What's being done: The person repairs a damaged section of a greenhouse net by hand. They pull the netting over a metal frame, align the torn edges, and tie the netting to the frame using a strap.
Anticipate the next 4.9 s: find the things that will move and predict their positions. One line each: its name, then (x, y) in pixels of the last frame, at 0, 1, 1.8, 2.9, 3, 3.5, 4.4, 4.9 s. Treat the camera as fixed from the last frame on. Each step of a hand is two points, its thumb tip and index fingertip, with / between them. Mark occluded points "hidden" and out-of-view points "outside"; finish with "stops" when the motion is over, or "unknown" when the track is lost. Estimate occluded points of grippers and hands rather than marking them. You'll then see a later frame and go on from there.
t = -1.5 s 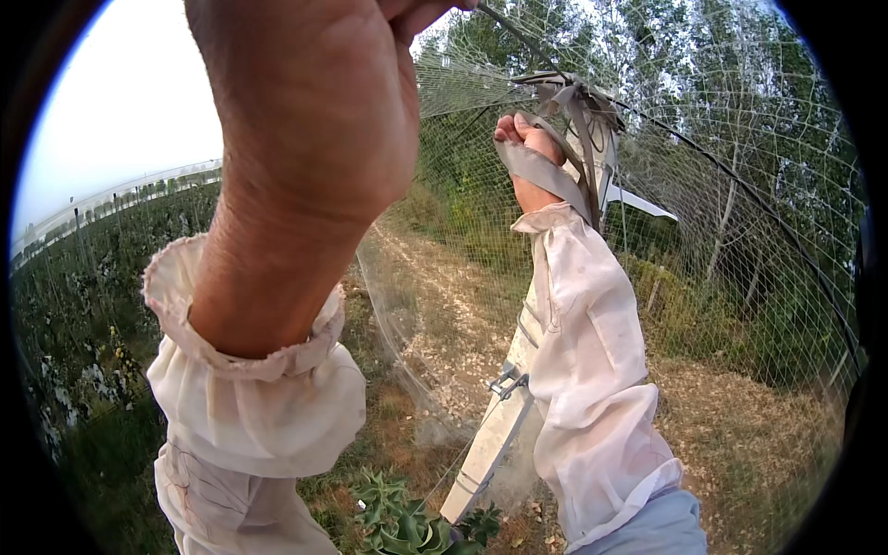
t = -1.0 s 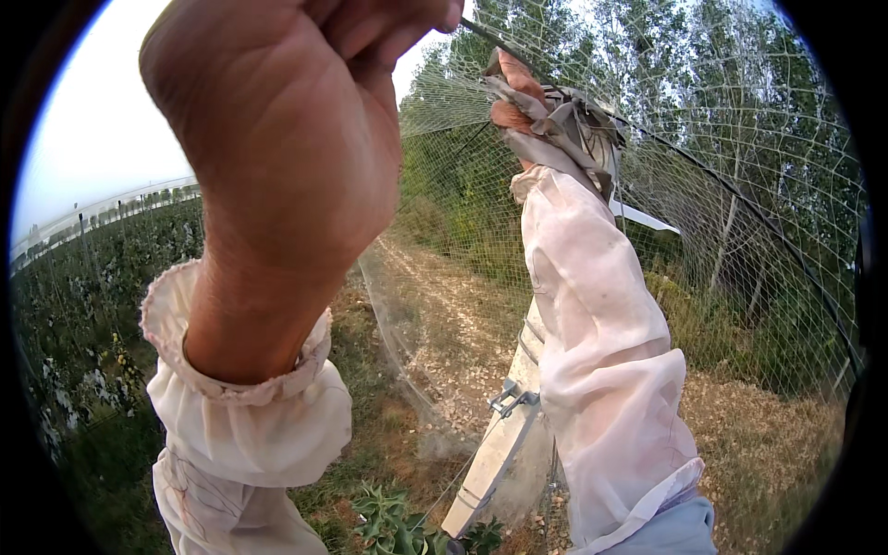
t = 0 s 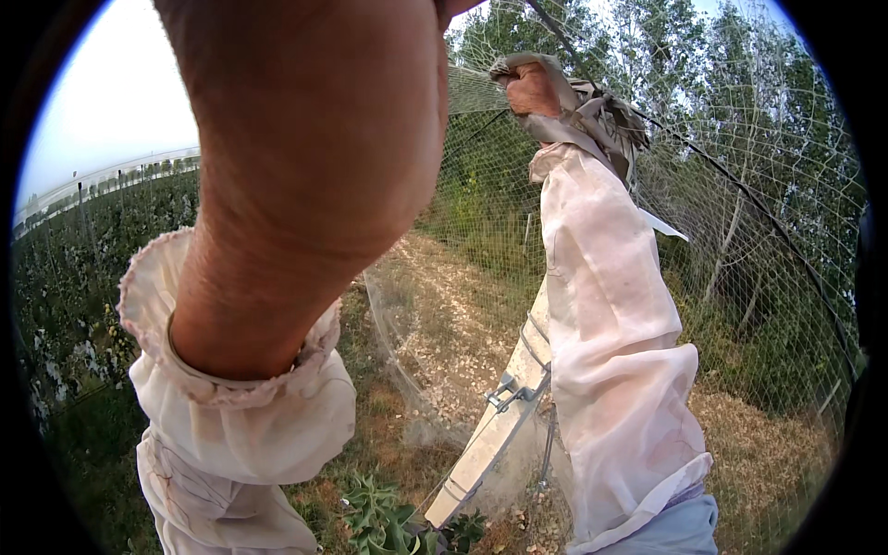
gray fabric strap: (566, 118) (590, 118) (563, 137) (570, 171) (575, 172) (520, 144) (555, 225) (722, 295)
right hand: (499, 79)/(497, 72) (518, 77)/(523, 70) (521, 80)/(514, 82) (531, 130)/(523, 128) (533, 126)/(524, 118) (479, 196)/(477, 201) (571, 289)/(547, 281) (763, 429)/(752, 421)

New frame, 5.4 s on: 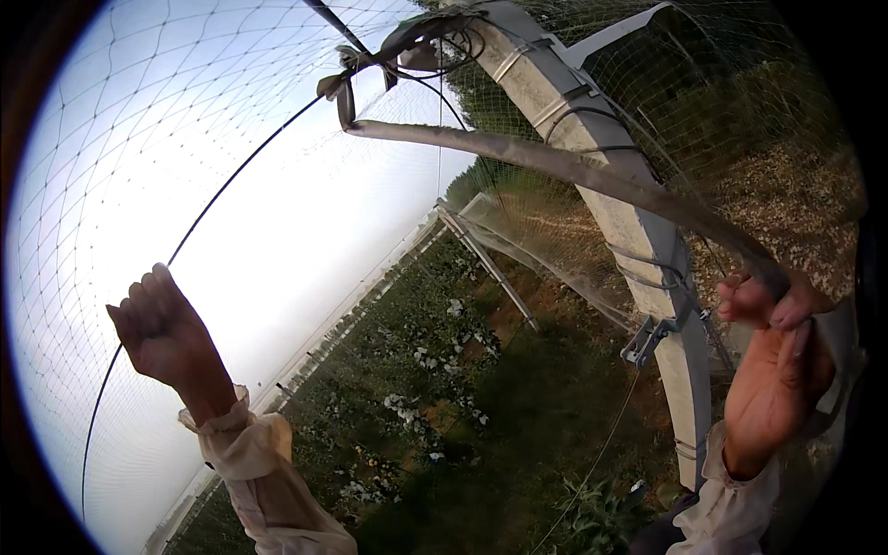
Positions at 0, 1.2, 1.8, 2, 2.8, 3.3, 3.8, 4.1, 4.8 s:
gray fabric strap: (576, 169) (465, 193) (441, 144) (473, 8) (467, 135) (410, 185) (427, 164) (450, 158) (490, 91)
right hand: (810, 332)/(780, 314) (404, 59)/(415, 60) (365, 60)/(378, 65) (370, 52)/(393, 54) (386, 123)/(386, 119) (363, 173)/(367, 152) (382, 180)/(385, 171) (396, 121)/(411, 124) (409, 67)/(402, 71)

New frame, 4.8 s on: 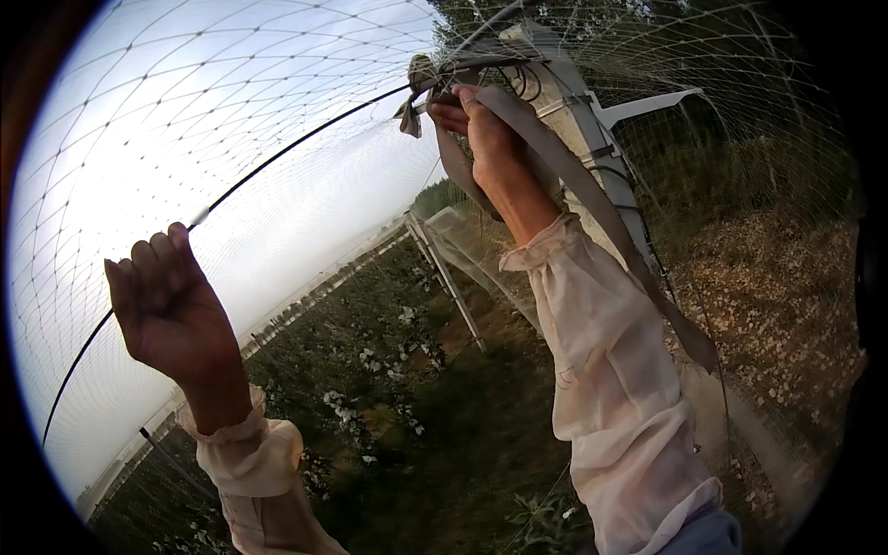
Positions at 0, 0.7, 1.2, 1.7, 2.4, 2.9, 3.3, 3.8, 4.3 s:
gray fabric strap: (527, 132) (555, 205) (605, 154) (550, 182) (569, 146) (574, 132) (574, 137) (581, 108) (584, 113)
right hand: (461, 88)/(450, 88) (487, 145)/(480, 126) (538, 128)/(538, 124) (485, 125)/(472, 112) (507, 76)/(500, 66) (500, 50)/(495, 44) (488, 57)/(484, 57) (498, 80)/(479, 66) (516, 78)/(502, 72)

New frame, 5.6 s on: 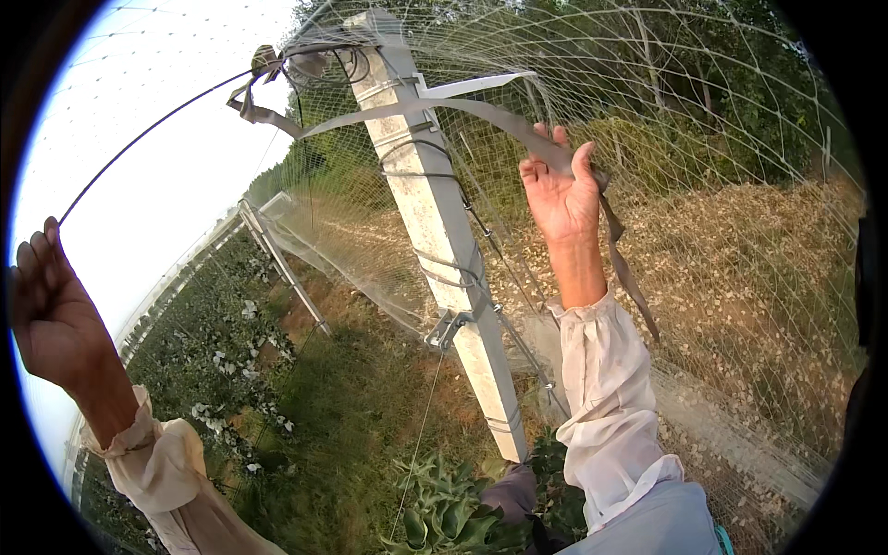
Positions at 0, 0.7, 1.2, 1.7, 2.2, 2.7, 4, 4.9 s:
gray fabric strap: (493, 115) (414, 236) (433, 219) (488, 179) (440, 146) (439, 128) (410, 116) (411, 121)
right hand: (584, 145)/(557, 141) (619, 371)/(613, 369) (661, 360)/(656, 357) (498, 290)/(489, 252) (388, 125)/(378, 108) (341, 55)/(328, 49) (326, 48)/(311, 41) (327, 63)/(312, 56)

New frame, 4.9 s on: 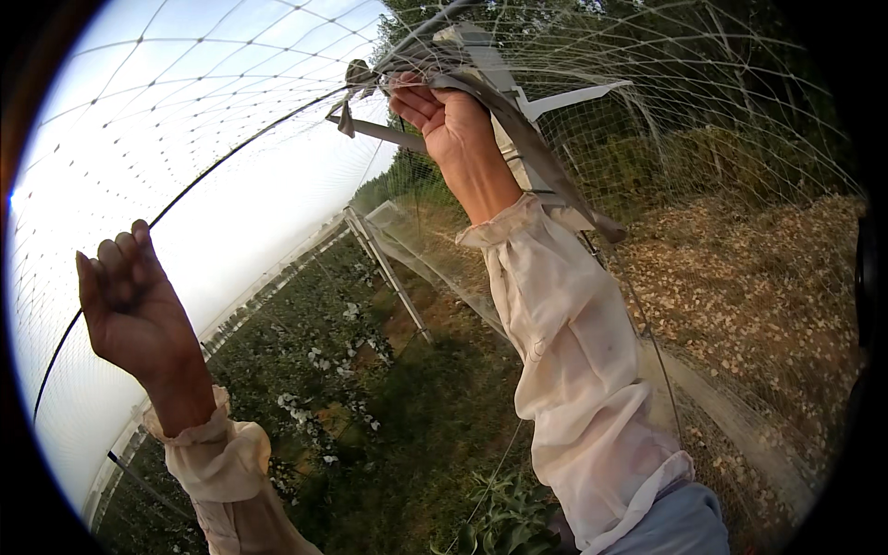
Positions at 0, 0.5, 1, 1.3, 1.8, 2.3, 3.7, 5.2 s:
gray fabric strap: (524, 139) (537, 136) (532, 128) (529, 134) (526, 148) (538, 157) (526, 145) (531, 142)
right hand: (432, 78)/(416, 71) (441, 79)/(436, 78) (451, 70)/(448, 69) (443, 70)/(441, 70) (446, 77)/(445, 80) (440, 80)/(441, 84) (440, 66)/(433, 65) (443, 73)/(429, 60)

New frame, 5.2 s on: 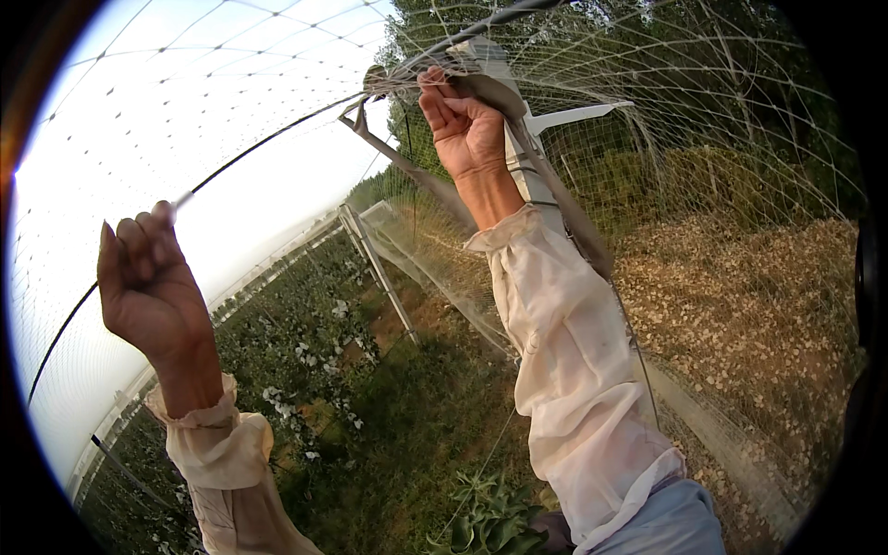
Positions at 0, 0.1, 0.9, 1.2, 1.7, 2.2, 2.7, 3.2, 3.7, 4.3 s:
gray fabric strap: (534, 155) (536, 168) (388, 140) (392, 202) (521, 256) (596, 174) (576, 157) (365, 233) (334, 230) (373, 225)
left hand: (107, 231)/(127, 280) (106, 230)/(126, 278) (106, 232)/(128, 281) (105, 233)/(129, 280) (103, 226)/(126, 273) (91, 225)/(109, 248) (500, 146)/(483, 161) (335, 137)/(343, 111) (279, 160)/(326, 115) (258, 154)/(285, 120)
right hand: (456, 84)/(444, 71) (445, 80)/(437, 72) (302, 249)/(310, 258) (335, 380)/(337, 375) (418, 417)/(419, 408) (560, 198)/(560, 200) (562, 206)/(557, 207) (564, 205)/(558, 207) (566, 202)/(560, 206) (574, 204)/(566, 208)

